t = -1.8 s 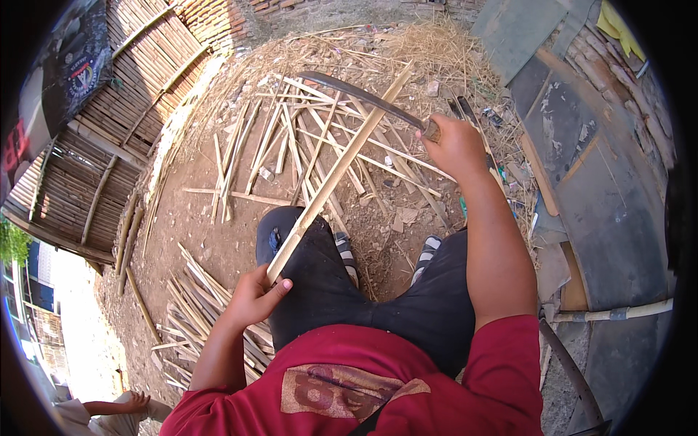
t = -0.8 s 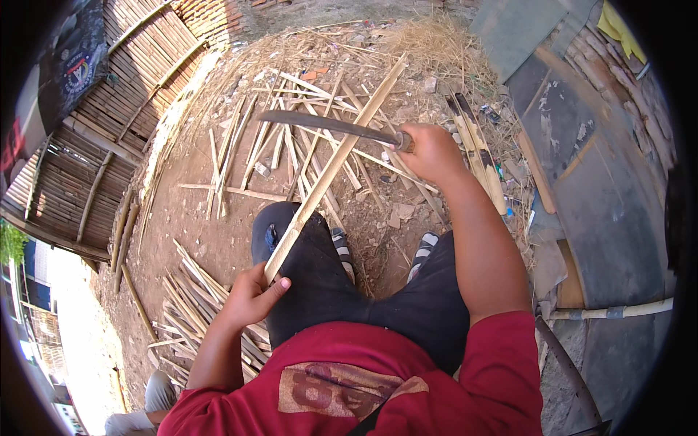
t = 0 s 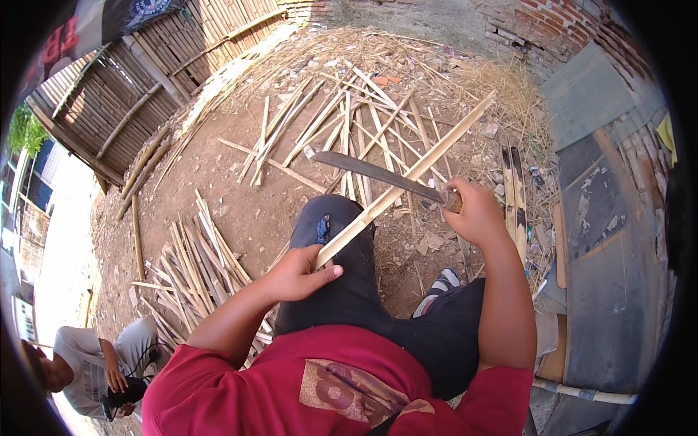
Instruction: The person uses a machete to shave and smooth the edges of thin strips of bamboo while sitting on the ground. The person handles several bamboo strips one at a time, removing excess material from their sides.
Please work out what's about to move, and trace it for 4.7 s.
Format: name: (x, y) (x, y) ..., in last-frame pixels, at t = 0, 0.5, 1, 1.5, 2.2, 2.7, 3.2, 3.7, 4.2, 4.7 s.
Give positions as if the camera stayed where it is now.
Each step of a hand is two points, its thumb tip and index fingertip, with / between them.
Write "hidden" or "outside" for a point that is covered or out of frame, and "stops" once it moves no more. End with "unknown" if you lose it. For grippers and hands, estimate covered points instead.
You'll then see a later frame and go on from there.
dark machete with wooden handle: (393, 179) (392, 171) (396, 170) (439, 127) (418, 153) (421, 152) (420, 155) (433, 139) (399, 172) (410, 160)
long pale bamboo strip: (408, 179) (399, 160) (406, 164) (408, 163) (411, 178) (393, 170) (389, 174) (378, 159) (391, 156) (402, 176)
left hand: (340, 269)/(328, 270) (326, 252)/(323, 267) (318, 251)/(318, 271) (320, 261)/(319, 267) (326, 266)/(323, 266) (325, 266)/(318, 256) (319, 260)/(312, 249) (312, 246)/(307, 237) (312, 247)/(294, 246) (321, 255)/(303, 253)
right hand: (443, 206)/(450, 187) (439, 202)/(455, 188) (443, 201)/(457, 188) (462, 187)/(482, 170) (457, 196)/(473, 183) (457, 196)/(472, 182) (457, 198)/(472, 184) (461, 190)/(479, 173) (452, 199)/(460, 183) (457, 196)/(469, 182)

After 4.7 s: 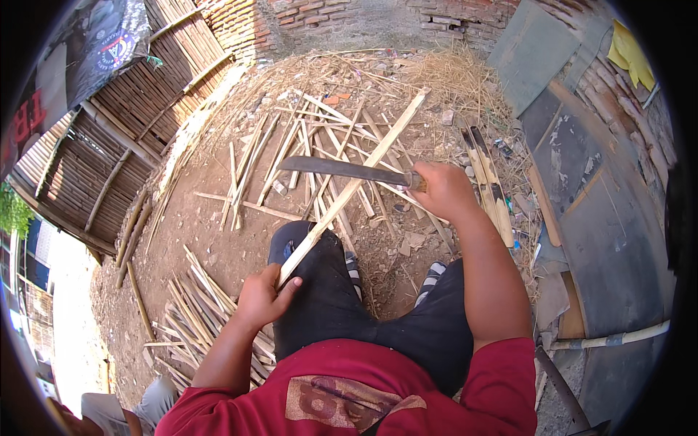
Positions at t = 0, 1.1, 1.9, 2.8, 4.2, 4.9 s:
dark machete with wooden handle: (354, 171) (354, 170) (352, 182) (348, 187) (336, 196) (352, 159)
right hand: (409, 191)/(417, 175) (412, 197)/(415, 178) (410, 200)/(409, 180) (408, 202)/(410, 184) (401, 205)/(399, 185) (407, 193)/(412, 177)

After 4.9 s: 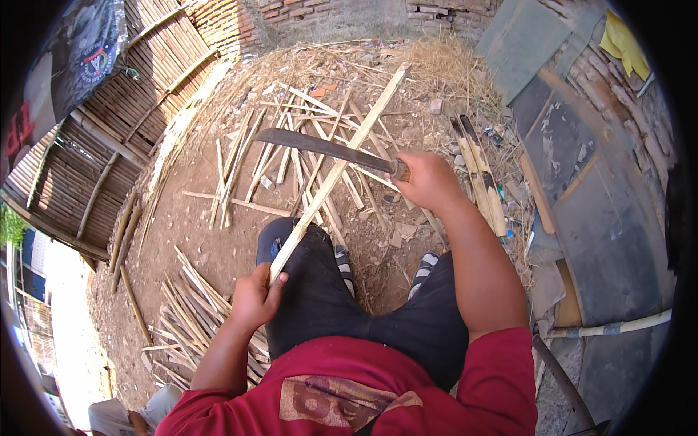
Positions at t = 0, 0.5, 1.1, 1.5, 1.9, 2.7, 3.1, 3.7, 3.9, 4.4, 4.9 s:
dark machete with wooden handle: (337, 152) (343, 146) (324, 186) (334, 161) (338, 151) (315, 216) (315, 183) (318, 203) (341, 150) (345, 141) (338, 151)
long pale bamboo strip: (337, 171) (337, 170) (343, 175) (340, 175) (333, 173) (343, 178) (340, 177) (348, 182) (341, 175) (336, 174) (335, 173)
right hand: (395, 184)/(400, 168) (399, 181)/(404, 168) (388, 198)/(393, 183) (391, 184)/(401, 173) (388, 179)/(396, 165) (375, 212)/(377, 192) (378, 199)/(387, 184) (381, 204)/(387, 191) (390, 186)/(400, 174) (394, 178)/(401, 166) (386, 183)/(390, 168)

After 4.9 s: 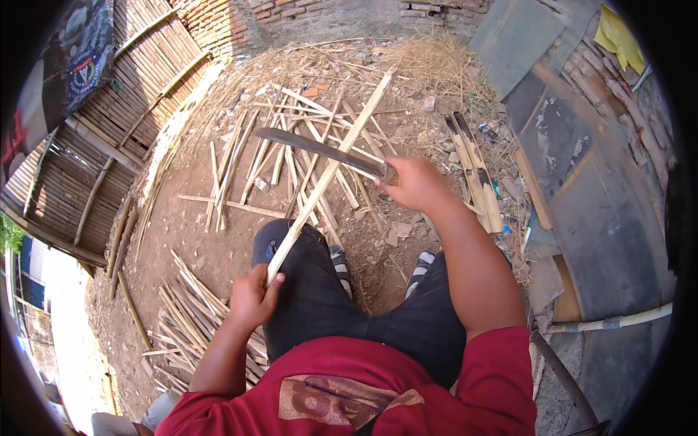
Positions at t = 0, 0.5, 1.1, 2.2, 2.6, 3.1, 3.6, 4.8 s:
dark machete with wooden handle: (330, 153) (324, 165) (304, 221) (310, 176) (326, 159) (305, 206) (311, 217) (333, 169)
right hand: (379, 183)/(384, 168) (376, 191)/(382, 171) (366, 214)/(370, 200) (376, 195)/(373, 180) (383, 187)/(385, 171) (370, 211)/(366, 195) (373, 214)/(371, 192) (392, 190)/(394, 175)

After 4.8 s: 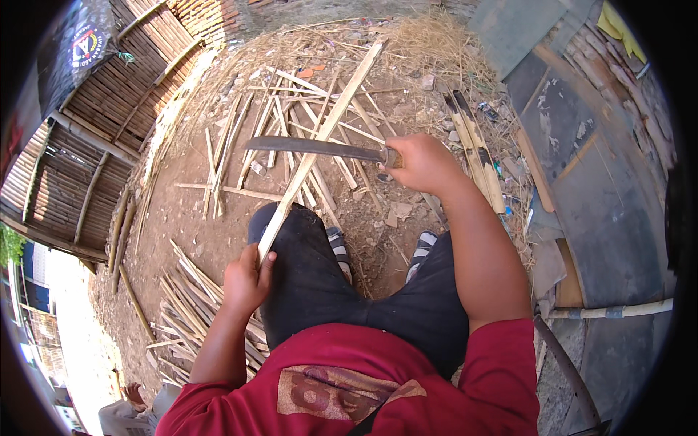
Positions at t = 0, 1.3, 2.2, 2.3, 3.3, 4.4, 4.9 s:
dark machete with wooden handle: (327, 148) (344, 119) (344, 122) (329, 149) (364, 87) (394, 99) (387, 87)
long pale bamboo strip: (317, 146) (311, 148) (319, 150) (321, 148) (338, 140) (341, 191) (340, 189)
right hand: (390, 169)/(392, 153) (398, 155)/(400, 136) (403, 156)/(402, 137) (397, 165)/(391, 146) (359, 149)/(364, 148) (372, 145)/(371, 143) (372, 146)/(371, 145)

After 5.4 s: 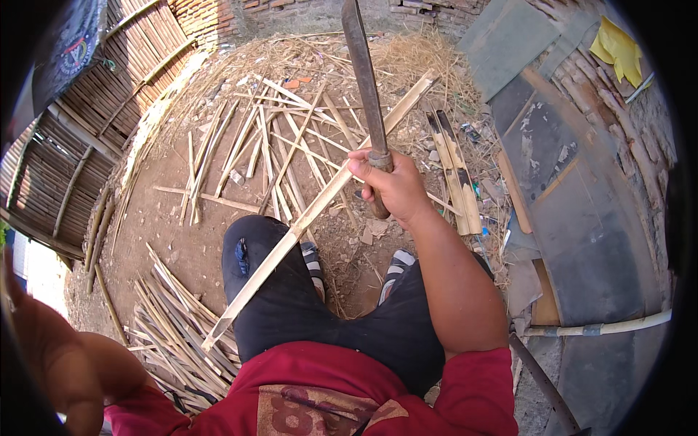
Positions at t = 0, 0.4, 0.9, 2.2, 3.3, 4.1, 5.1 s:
dark machete with wooden handle: (372, 109) (397, 106) (301, 146) (296, 176) (327, 135) (343, 116) (369, 101)
long pale bamboo strip: (318, 205) (325, 201) (298, 160) (322, 152) (330, 150) (326, 149) (327, 136)
right hand: (352, 164)/(353, 161) (366, 143)/(367, 144) (351, 182)/(363, 167) (364, 185)/(364, 167) (378, 177)/(381, 164) (380, 163)/(395, 141) (380, 166)/(388, 152)

